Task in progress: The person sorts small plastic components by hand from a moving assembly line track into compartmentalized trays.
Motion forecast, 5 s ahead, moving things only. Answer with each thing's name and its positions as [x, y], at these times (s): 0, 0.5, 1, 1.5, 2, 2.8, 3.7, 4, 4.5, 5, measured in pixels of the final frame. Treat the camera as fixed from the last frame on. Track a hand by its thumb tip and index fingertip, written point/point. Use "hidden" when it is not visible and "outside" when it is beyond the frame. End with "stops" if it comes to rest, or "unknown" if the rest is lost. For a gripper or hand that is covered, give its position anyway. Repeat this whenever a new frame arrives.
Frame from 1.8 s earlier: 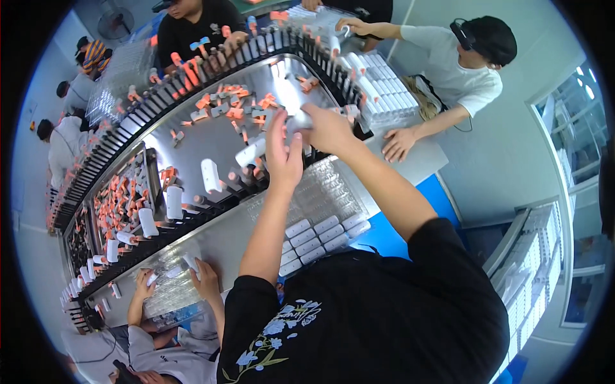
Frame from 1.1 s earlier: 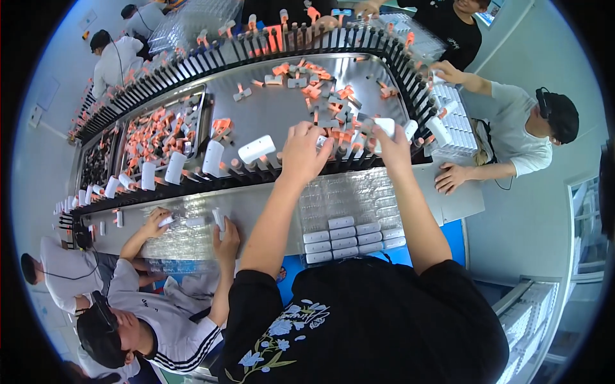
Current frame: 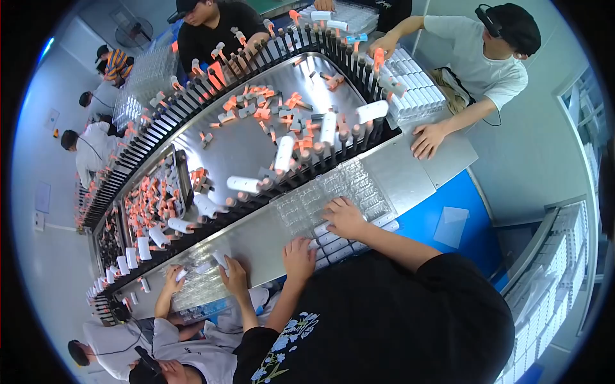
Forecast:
white plastic shell: [311, 245] [320, 166] [332, 139] [283, 145] [230, 193] hidden hidden hidden hidden hidden
white plastic shell: [323, 228] [309, 228] [377, 127] [308, 125] [271, 167] hidden hidden hidden hidden hidden
white plastic shell: [329, 238] [329, 238] [329, 238] [329, 238] [327, 236] [236, 172] hidden hidden hidden hidden
white plastic shell: [382, 220] [382, 220] [382, 220] [382, 220] [369, 224] [395, 146] [319, 131] [255, 174] hidden hidden
white plastic shell: [318, 254] [318, 254] [318, 254] [318, 254] [318, 254] [318, 254] [318, 254] [310, 257] [313, 228] [335, 120]
white plastic shell: [352, 234] [352, 234] [352, 234] [352, 234] [352, 234] [352, 234] [352, 234] [352, 234] [349, 236] [366, 217]
left hand: [313, 251]/[308, 240] [323, 171]/[333, 151] [326, 146]/[332, 129] [285, 155]/[272, 143] [335, 242]/[332, 234] [241, 172]/[231, 164] [311, 255]/[306, 244] [316, 262]/[313, 252] [310, 223]/[307, 213] [339, 124]/[328, 116]
right hand: [328, 226]/[326, 217] [323, 231]/[322, 220] [384, 122]/[377, 127] [307, 136]/[314, 122] [370, 226]/[366, 218] [392, 149]/[395, 133] [329, 137]/[318, 125] [294, 166]/[287, 141] [357, 238]/[354, 230] [375, 218]/[369, 208]

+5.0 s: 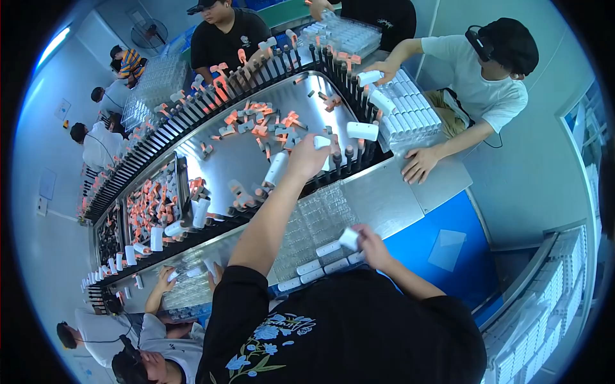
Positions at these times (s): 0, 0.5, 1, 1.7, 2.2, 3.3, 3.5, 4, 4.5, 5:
white plastic shell: [322, 144] [282, 171] [235, 196] hidden hidden hidden hidden hidden hidden hidden
white plastic shell: [350, 239] [426, 124] [379, 112] [339, 144] hidden hidden hidden hidden hidden hidden
white plastic shell: [308, 267] [308, 267] [308, 267] [314, 264] [312, 162] hidden hidden hidden hidden hidden
white plastic shell: [356, 257] [356, 257] [356, 257] [358, 254] [369, 236] hidden hidden hidden hidden hidden
white plastic shell: [289, 284] [289, 284] [289, 284] [289, 284] [289, 284] [293, 280] [292, 285] [281, 264] [374, 135] [339, 136]
white plastic shell: [328, 249] [328, 249] [328, 249] [328, 249] [328, 249] [328, 249] [322, 251] [359, 221] [408, 221] [387, 135]
left hand: [326, 147]/[318, 139] [286, 176]/[283, 167] [248, 207]/[236, 191] [317, 270]/[313, 261] [320, 163]/[317, 152] [300, 277]/[298, 272] [297, 291]/[295, 280] [285, 266]/[281, 248] [363, 144]/[379, 131] [347, 145]/[334, 130]
right hand: [358, 241]/[354, 231] [423, 133]/[419, 116] [392, 125]/[379, 116] [366, 252]/[361, 245] [378, 242]/[374, 226] [347, 228]/[346, 220] [332, 255]/[329, 247] [365, 225]/[363, 217] [407, 222]/[403, 219] [383, 139]/[395, 130]

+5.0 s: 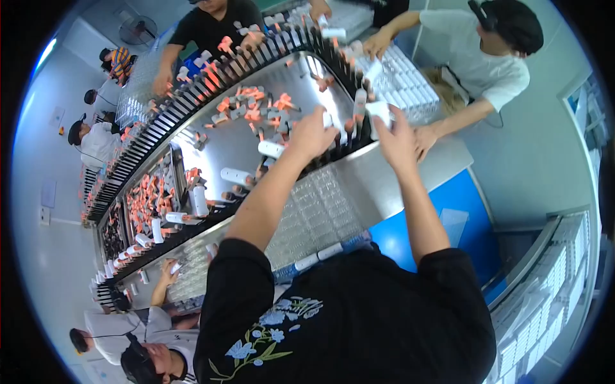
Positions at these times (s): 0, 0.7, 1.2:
white plastic shell: [307, 262] [307, 262] [302, 248]
white plastic shell: [330, 252] [327, 251] [339, 230]
left hand: [338, 130]/[323, 114] [305, 273]/[300, 262] [303, 258]/[298, 241]
right hand: [374, 122]/[387, 111] [335, 246]/[331, 240] [343, 237]/[343, 222]

